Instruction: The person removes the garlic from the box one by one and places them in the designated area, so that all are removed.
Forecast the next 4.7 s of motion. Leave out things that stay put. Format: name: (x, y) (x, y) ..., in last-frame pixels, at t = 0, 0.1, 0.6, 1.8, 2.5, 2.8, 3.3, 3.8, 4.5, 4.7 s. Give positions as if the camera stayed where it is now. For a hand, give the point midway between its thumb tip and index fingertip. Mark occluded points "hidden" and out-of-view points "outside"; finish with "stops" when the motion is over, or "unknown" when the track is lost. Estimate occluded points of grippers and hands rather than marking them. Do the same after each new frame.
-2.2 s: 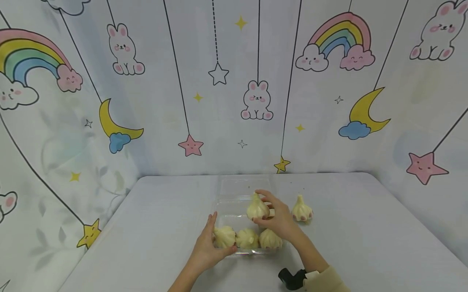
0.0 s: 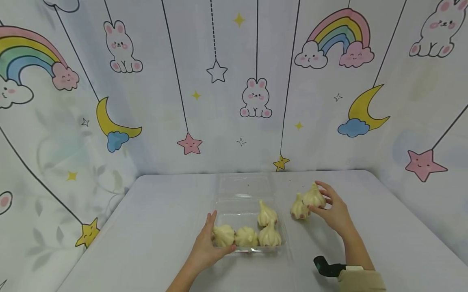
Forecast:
pale yellow garlic bulb: (314, 198) (317, 199) (321, 203) stops
right hand: (316, 194) (318, 195) (323, 200) (323, 204) (325, 196) (321, 193) (309, 190) (294, 193) (269, 202) (264, 205)

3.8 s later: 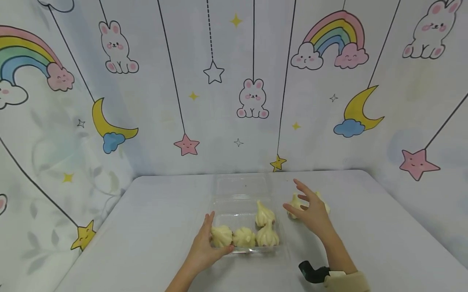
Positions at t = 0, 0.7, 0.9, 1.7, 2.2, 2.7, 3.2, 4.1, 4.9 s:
pale yellow garlic bulb: (264, 216) (264, 216) (264, 216) (261, 213) (259, 213) (258, 214) (257, 213) (270, 200) (291, 198)
right hand: (291, 193) (267, 202) (261, 205) (255, 211) (253, 213) (254, 212) (254, 211) (268, 197) (290, 195)

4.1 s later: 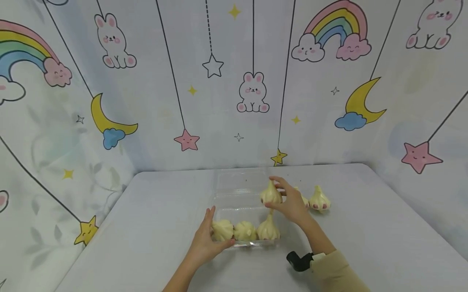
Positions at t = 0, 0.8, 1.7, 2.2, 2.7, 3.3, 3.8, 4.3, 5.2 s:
pale yellow garlic bulb: (271, 195) (292, 193) (314, 195) (326, 195) (337, 193) (341, 195) (342, 198) stops
right hand: (269, 192) (291, 189) (314, 191) (328, 189) (338, 189) (342, 191) (343, 194) (340, 197) (343, 194)

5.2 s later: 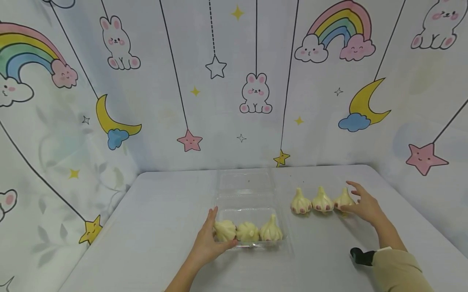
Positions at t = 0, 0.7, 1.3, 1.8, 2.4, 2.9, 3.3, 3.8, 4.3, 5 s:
right hand: (346, 196) (340, 186) (314, 187) (295, 190) (274, 198) (255, 207) (240, 215) (228, 225) (221, 232) (220, 230)

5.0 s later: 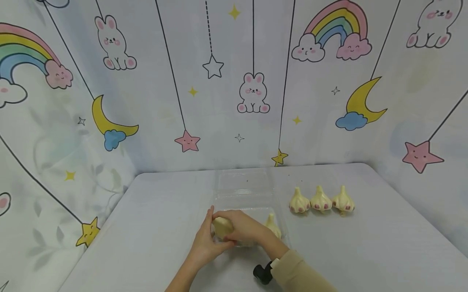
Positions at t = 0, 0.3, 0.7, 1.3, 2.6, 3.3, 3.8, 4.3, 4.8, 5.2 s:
pale yellow garlic bulb: (223, 228) (222, 226) (222, 225) (228, 219) (251, 214) (271, 213) (285, 213) (296, 210) (302, 211) (305, 214)
right hand: (219, 231) (218, 228) (219, 226) (223, 219) (250, 213) (271, 212) (286, 211) (298, 209) (304, 210) (306, 211)

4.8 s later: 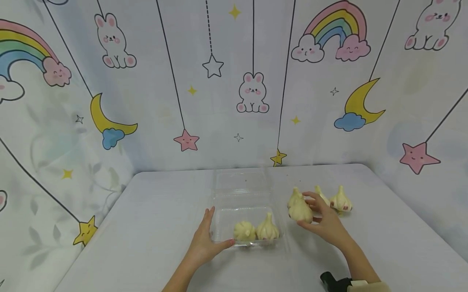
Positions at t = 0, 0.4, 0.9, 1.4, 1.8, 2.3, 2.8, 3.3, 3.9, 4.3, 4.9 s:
pale yellow garlic bulb: (301, 211) (303, 214) (305, 218) stops
right hand: (302, 209) (305, 211) (305, 215) (305, 215) (305, 211) (301, 207) (293, 211) (275, 218) (253, 233) (247, 240) (242, 238)

